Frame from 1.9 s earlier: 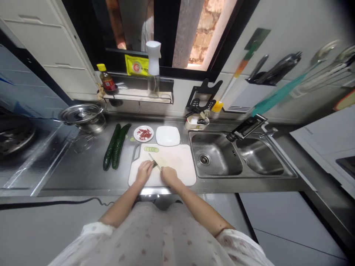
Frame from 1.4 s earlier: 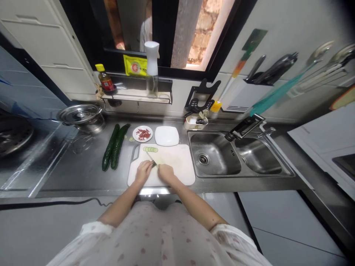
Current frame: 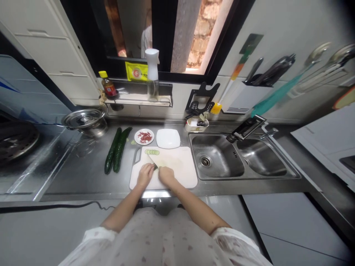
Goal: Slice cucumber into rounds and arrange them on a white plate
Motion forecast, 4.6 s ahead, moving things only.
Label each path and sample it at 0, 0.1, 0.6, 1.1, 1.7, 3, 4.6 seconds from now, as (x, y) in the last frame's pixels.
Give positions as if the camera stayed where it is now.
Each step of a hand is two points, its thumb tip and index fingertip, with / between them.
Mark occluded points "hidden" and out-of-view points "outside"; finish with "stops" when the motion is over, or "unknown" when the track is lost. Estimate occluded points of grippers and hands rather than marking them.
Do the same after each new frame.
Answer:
kitchen knife with black handle: (154, 163) (154, 162) (159, 168) (156, 164) (155, 164) (164, 172) (174, 174)
left hand: (153, 168)/(155, 165) (153, 168)/(156, 165) (153, 168)/(156, 166) (153, 167)/(156, 165) (153, 167)/(155, 165) (152, 167)/(154, 165) (165, 162)/(163, 162)
right hand: (162, 171)/(160, 172) (162, 171)/(160, 171) (167, 177)/(164, 177) (163, 173)/(162, 173) (163, 173)/(161, 172) (173, 181)/(172, 182) (177, 178)/(175, 169)

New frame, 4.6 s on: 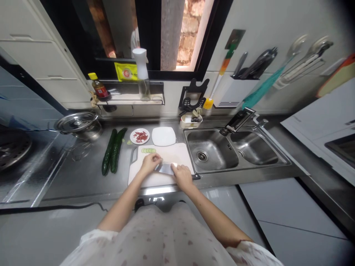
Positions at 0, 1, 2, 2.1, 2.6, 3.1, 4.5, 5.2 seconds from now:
kitchen knife with black handle: (171, 169) (171, 167) (172, 164) (172, 164) (167, 161) (162, 165) (156, 164) (153, 162)
thin cucumber slice: (161, 162) hidden (129, 141) stops
right hand: (174, 173)/(172, 165) (178, 173)/(178, 166) (179, 171)/(178, 167) (178, 170)/(177, 168) (173, 168)/(174, 171) (169, 172)/(170, 173) (163, 173)/(163, 173) (160, 169)/(159, 169)

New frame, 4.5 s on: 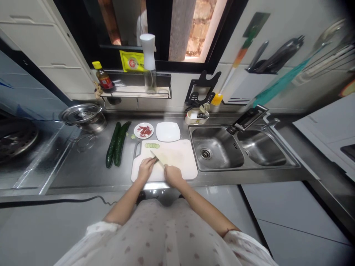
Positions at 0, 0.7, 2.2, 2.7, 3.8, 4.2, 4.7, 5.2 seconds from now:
right hand: (166, 169)/(166, 169) (163, 165)/(162, 165) (161, 162)/(159, 162) (164, 166)/(163, 167) (161, 163)/(160, 164) (163, 165)/(161, 166) (163, 166)/(161, 167) (162, 164)/(160, 164)

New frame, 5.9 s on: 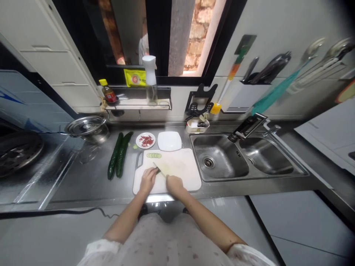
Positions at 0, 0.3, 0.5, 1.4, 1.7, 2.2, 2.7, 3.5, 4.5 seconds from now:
kitchen knife with black handle: (161, 171) (161, 169) (159, 167) (163, 171) (157, 166) (161, 168) (168, 173) (176, 180) (179, 181)
thin cucumber slice: hidden hidden hidden hidden hidden hidden hidden (167, 173) (161, 158)
left hand: (155, 173)/(158, 169) (155, 173)/(158, 169) (155, 173)/(158, 170) (155, 173)/(159, 169) (155, 173)/(159, 169) (155, 173)/(158, 169) (155, 171)/(158, 169) (166, 172)/(166, 170) (158, 157)/(160, 155)
right hand: (169, 180)/(167, 180) (169, 180)/(166, 180) (167, 177)/(164, 177) (172, 182)/(169, 181) (165, 175)/(163, 174) (169, 178)/(166, 178) (176, 181)/(175, 182) (179, 184)/(176, 175) (186, 186)/(185, 179)

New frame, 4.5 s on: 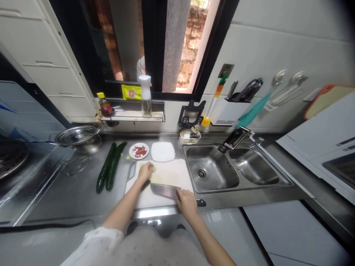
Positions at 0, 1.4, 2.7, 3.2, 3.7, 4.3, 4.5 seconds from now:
kitchen knife with black handle: (171, 193) (170, 190) (158, 182) (153, 181) (152, 179) (149, 177) (151, 179)
left hand: (150, 168)/(153, 166) (149, 166)/(149, 165) (146, 183)/(149, 180) stops
right hand: (179, 198)/(177, 190) (179, 196)/(177, 188) (165, 190)/(165, 192) (161, 190)/(161, 191) (161, 190)/(159, 191) (157, 187)/(155, 187) (159, 189)/(157, 190)

